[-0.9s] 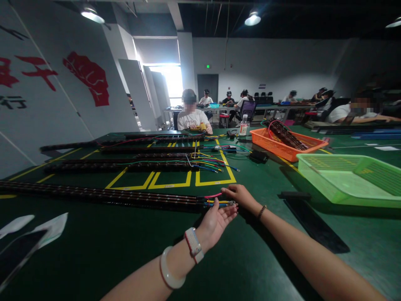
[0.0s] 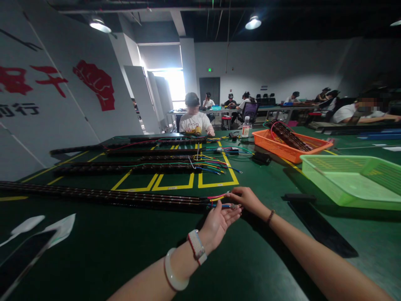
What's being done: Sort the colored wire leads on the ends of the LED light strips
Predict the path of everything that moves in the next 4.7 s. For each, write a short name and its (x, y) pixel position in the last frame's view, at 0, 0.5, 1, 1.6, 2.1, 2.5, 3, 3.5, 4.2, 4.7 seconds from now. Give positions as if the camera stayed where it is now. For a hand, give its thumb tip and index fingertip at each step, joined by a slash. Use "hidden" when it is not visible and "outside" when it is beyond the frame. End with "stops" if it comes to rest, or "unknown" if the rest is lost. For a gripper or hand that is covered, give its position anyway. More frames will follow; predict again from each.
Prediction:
left hand: (221, 199)/(233, 205) (221, 199)/(232, 205) (222, 199)/(229, 204) (235, 207)/(241, 216) (235, 207)/(241, 216) (231, 205)/(232, 203) (234, 208)/(233, 203) (241, 214)/(244, 215) (232, 205)/(243, 214) (221, 200)/(226, 203)
right hand: (227, 195)/(231, 200) (231, 193)/(241, 202) (228, 206)/(236, 207) (227, 202)/(234, 195) (231, 195)/(229, 191) (228, 215)/(218, 200) (221, 223)/(209, 207) (229, 195)/(225, 185) (220, 202)/(226, 203) (226, 209)/(221, 207)

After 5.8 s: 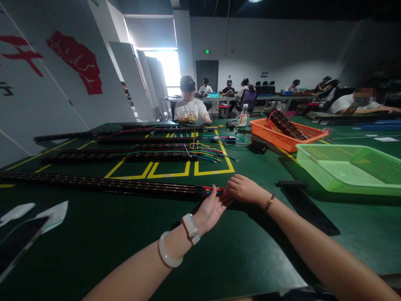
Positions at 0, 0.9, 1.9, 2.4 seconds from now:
right hand: (227, 192)/(230, 194) (216, 170)/(220, 176) (226, 187)/(235, 194) (224, 181)/(228, 186)

